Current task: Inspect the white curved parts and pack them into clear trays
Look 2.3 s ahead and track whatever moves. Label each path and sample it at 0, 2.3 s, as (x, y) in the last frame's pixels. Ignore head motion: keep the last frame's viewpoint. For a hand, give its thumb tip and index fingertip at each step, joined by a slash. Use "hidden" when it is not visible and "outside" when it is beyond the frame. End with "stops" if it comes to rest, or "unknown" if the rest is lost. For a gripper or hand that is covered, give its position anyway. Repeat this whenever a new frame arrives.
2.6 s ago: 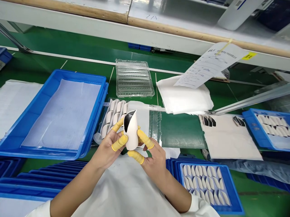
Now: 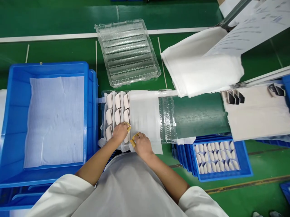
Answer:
blue bin with white liner: (49, 121) outside
left hand: (129, 126)/(129, 127) outside
right hand: (131, 141)/(133, 138) (128, 202)/(128, 194)

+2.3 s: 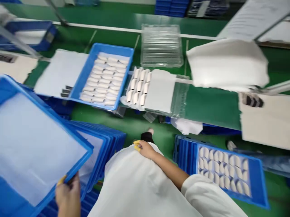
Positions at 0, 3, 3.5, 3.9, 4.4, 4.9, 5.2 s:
blue bin with white liner: (32, 148) hidden hidden (72, 154) stops
crumpled white foam sheet: (150, 117) (163, 126) (162, 129) (150, 131) (145, 128) (57, 148) (79, 160)
left hand: (66, 170)/(66, 165) (157, 130)/(158, 130) (161, 131)/(164, 128) (151, 126)/(151, 126) (145, 133)/(147, 131) (62, 153)/(62, 152) (85, 163)/(89, 159)
right hand: (133, 146)/(133, 143) (164, 134)/(164, 132) (163, 131)/(161, 130) unknown

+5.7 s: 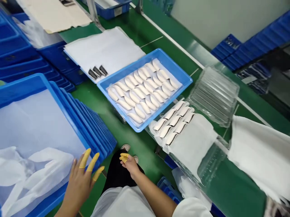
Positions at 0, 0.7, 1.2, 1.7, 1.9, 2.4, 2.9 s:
stack of clear plastic trays: hidden hidden hidden hidden (127, 118) (130, 163) (116, 161)
left hand: (92, 167)/(93, 154) (95, 160)/(96, 151) (125, 158)/(125, 147) (117, 149)/(113, 142) (118, 147)/(111, 139) (133, 144)/(129, 136) (140, 149)/(139, 144)
right hand: (121, 153)/(120, 153) (139, 159)/(138, 159) unknown

